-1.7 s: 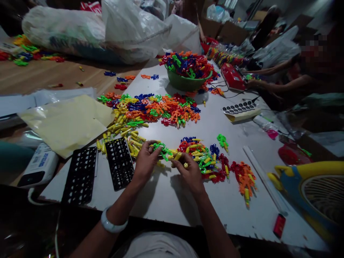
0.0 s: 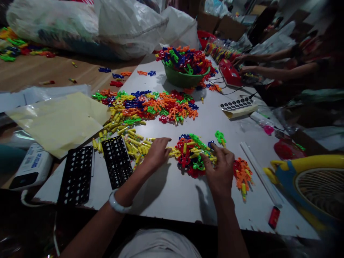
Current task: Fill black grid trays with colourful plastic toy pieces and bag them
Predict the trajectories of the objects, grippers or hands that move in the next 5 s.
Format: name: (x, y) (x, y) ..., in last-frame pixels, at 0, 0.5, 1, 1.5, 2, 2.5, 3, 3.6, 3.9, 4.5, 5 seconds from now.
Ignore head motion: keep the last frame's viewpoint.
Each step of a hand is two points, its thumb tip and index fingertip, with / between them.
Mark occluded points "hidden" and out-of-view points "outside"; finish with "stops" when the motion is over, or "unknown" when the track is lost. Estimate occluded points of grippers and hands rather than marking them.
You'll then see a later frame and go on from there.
green plastic toy piece: hidden hidden hidden hidden hidden hidden (150, 120) (150, 122) (136, 136) (131, 139) (131, 141)
handful of yellow plastic pegs: hidden hidden hidden hidden hidden hidden hidden (169, 140) (165, 138) (159, 134) (164, 140)
left hand: (170, 150)/(171, 143) (166, 147)/(163, 148) (168, 151)/(165, 148) (168, 153)/(164, 151) (156, 145)/(157, 138) (153, 148)/(154, 145) (151, 138)/(153, 133) (150, 127)/(150, 125) (143, 137)/(141, 138) (138, 139)/(136, 139) (141, 141)/(137, 138)
right hand: (199, 155)/(204, 147) (192, 153)/(191, 143) (173, 165)/(177, 157) (170, 162)/(174, 155) (178, 120)/(180, 111) (154, 134)/(150, 121) (165, 136)/(165, 127) (169, 136)/(169, 136) (167, 136)/(165, 130) (158, 135)/(162, 134) (153, 139)/(152, 134)

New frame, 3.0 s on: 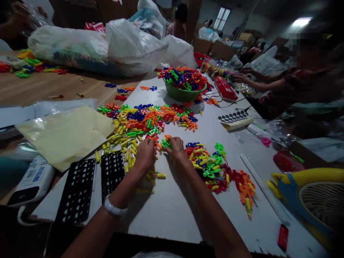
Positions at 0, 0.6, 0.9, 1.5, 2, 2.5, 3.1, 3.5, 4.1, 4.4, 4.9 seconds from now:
green plastic toy piece: (153, 132) (153, 134) (140, 148) (135, 151) (135, 153) (147, 158) (155, 161) (158, 162) (162, 165) (160, 167) (165, 177)
handful of yellow plastic pegs: hidden (171, 152) (167, 149) (161, 145) (166, 152) (173, 162) (172, 165) (180, 167) (178, 169) (171, 171) (178, 167)
orange plastic toy piece: hidden hidden hidden hidden hidden (157, 162) (162, 163) (166, 173) (180, 156) stops
left hand: (153, 150)/(156, 144) (153, 140)/(153, 137) (147, 149)/(144, 150) (142, 151)/(139, 151) (145, 154)/(140, 150) (153, 162)/(151, 160) (156, 167)/(159, 163) (164, 168)/(163, 166) (169, 169)/(166, 168) (161, 172)/(161, 174) (166, 184)/(166, 185)
right hand: (167, 147)/(167, 139) (171, 147)/(171, 147) (169, 148)/(167, 142) (160, 147)/(164, 146) (156, 150)/(155, 146) (168, 167)/(169, 159) (168, 169)/(169, 163) (173, 173)/(177, 167) (171, 173)/(173, 168) (168, 174)/(166, 171) (171, 176)/(172, 173)

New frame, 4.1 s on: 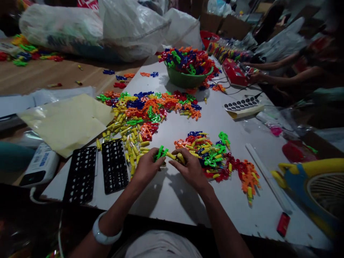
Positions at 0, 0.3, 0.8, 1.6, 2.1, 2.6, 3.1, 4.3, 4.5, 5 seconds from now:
green plastic toy piece: (162, 153) (159, 154) (164, 164) hidden hidden hidden hidden hidden hidden hidden
handful of yellow plastic pegs: (177, 157) (170, 159) (177, 154) (183, 151) (171, 156) (171, 154) (198, 144) (164, 153) (165, 152) (171, 155)
orange plastic toy piece: hidden hidden hidden (147, 128) (156, 150) (161, 154) (187, 142) hidden hidden hidden
red plastic toy piece: hidden hidden hidden hidden (148, 130) (148, 130) (148, 130) (158, 150) (158, 149) (161, 155)
left hand: (169, 157)/(165, 156) (160, 159)/(160, 161) (165, 171)/(165, 172) (152, 132)/(148, 131) (161, 150)/(160, 149) (161, 157)/(162, 154) (162, 139)/(163, 137) (164, 156)/(161, 158) (163, 155)/(161, 157) (161, 161)/(162, 163)
right hand: (171, 161)/(172, 156) (167, 161)/(165, 158) (169, 163)/(171, 160) (182, 155)/(178, 149) (167, 161)/(170, 156) (167, 158)/(171, 151) (192, 148)/(191, 146) (170, 158)/(163, 150) (171, 158)/(164, 149) (170, 157)/(167, 155)

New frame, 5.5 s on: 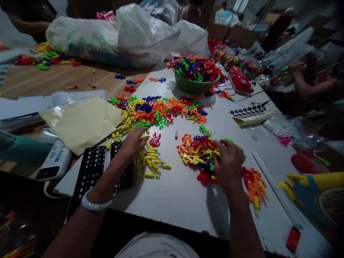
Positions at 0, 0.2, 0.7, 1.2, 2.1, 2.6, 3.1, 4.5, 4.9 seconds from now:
red plastic toy piece: (155, 140) (155, 140) (155, 140) (155, 140) (155, 140) (155, 140) (155, 140) (165, 149) (163, 154)
handful of yellow plastic pegs: hidden (165, 166) (174, 165) (161, 162) (150, 158) (150, 151) (147, 171) (173, 159) (170, 163)
left hand: (149, 137)/(149, 131) (141, 137)/(138, 129) (142, 174)/(144, 166) (143, 183)/(146, 177) (144, 181)/(146, 180) (145, 181)/(146, 178) (146, 179)/(148, 177) (163, 154)/(164, 152) (161, 158)/(163, 156)
right hand: (207, 152)/(204, 145) (175, 166)/(168, 162) (176, 166)/(173, 166) (162, 162)/(161, 162) (152, 162)/(149, 159) (152, 160)/(148, 154) (152, 177)/(147, 173) (173, 164)/(171, 155) (170, 168)/(169, 159)

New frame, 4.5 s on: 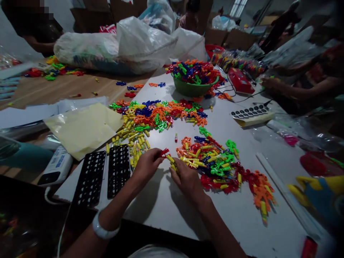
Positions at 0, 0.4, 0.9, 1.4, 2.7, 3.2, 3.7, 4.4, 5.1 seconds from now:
red plastic toy piece: (164, 153) (162, 157) (163, 163) (161, 163) hidden hidden hidden hidden hidden
handful of yellow plastic pegs: (172, 163) (169, 167) (169, 171) (176, 170) hidden hidden (168, 174) (174, 168) (178, 173)
yellow plastic toy piece: hidden hidden hidden hidden hidden (163, 115) (163, 115) (161, 130) (157, 161)
left hand: (163, 157)/(163, 155) (160, 162)/(162, 160) (161, 167)/(164, 166) (158, 163)/(160, 162) (149, 110)/(146, 111) (159, 97)/(153, 93) (163, 117)/(161, 112) (168, 127)/(164, 124) (160, 163)/(155, 159)
right hand: (172, 168)/(171, 159) (169, 172)/(168, 163) (168, 176)/(165, 171) (170, 175)/(167, 172) unknown

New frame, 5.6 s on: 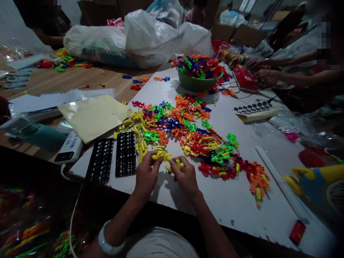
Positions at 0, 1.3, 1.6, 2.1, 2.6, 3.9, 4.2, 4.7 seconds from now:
handful of yellow plastic pegs: (175, 165) (184, 161) (185, 155) (179, 157) (182, 159) (172, 156) (174, 160) (196, 159)
yellow plastic toy piece: (162, 155) (183, 150) hidden hidden hidden hidden hidden hidden
orange plastic toy piece: (162, 138) (164, 136) (167, 139) (170, 150) (171, 162) hidden hidden hidden
green plastic toy piece: (150, 137) (150, 137) (150, 137) (150, 137) (150, 137) (168, 153) (167, 160) hidden
left hand: (163, 158)/(160, 154) (164, 137)/(160, 135) (165, 143)/(166, 138) (168, 153)/(170, 153) (164, 161)/(169, 163) (166, 158)/(169, 157) (163, 163)/(167, 163) (165, 134)/(165, 130)
right hand: (171, 160)/(172, 164) (178, 161)/(179, 159) (181, 156)/(180, 153) (177, 158)/(174, 153) (178, 161)/(179, 158) (174, 158)/(173, 154) (172, 162)/(170, 160) (193, 157)/(192, 151)

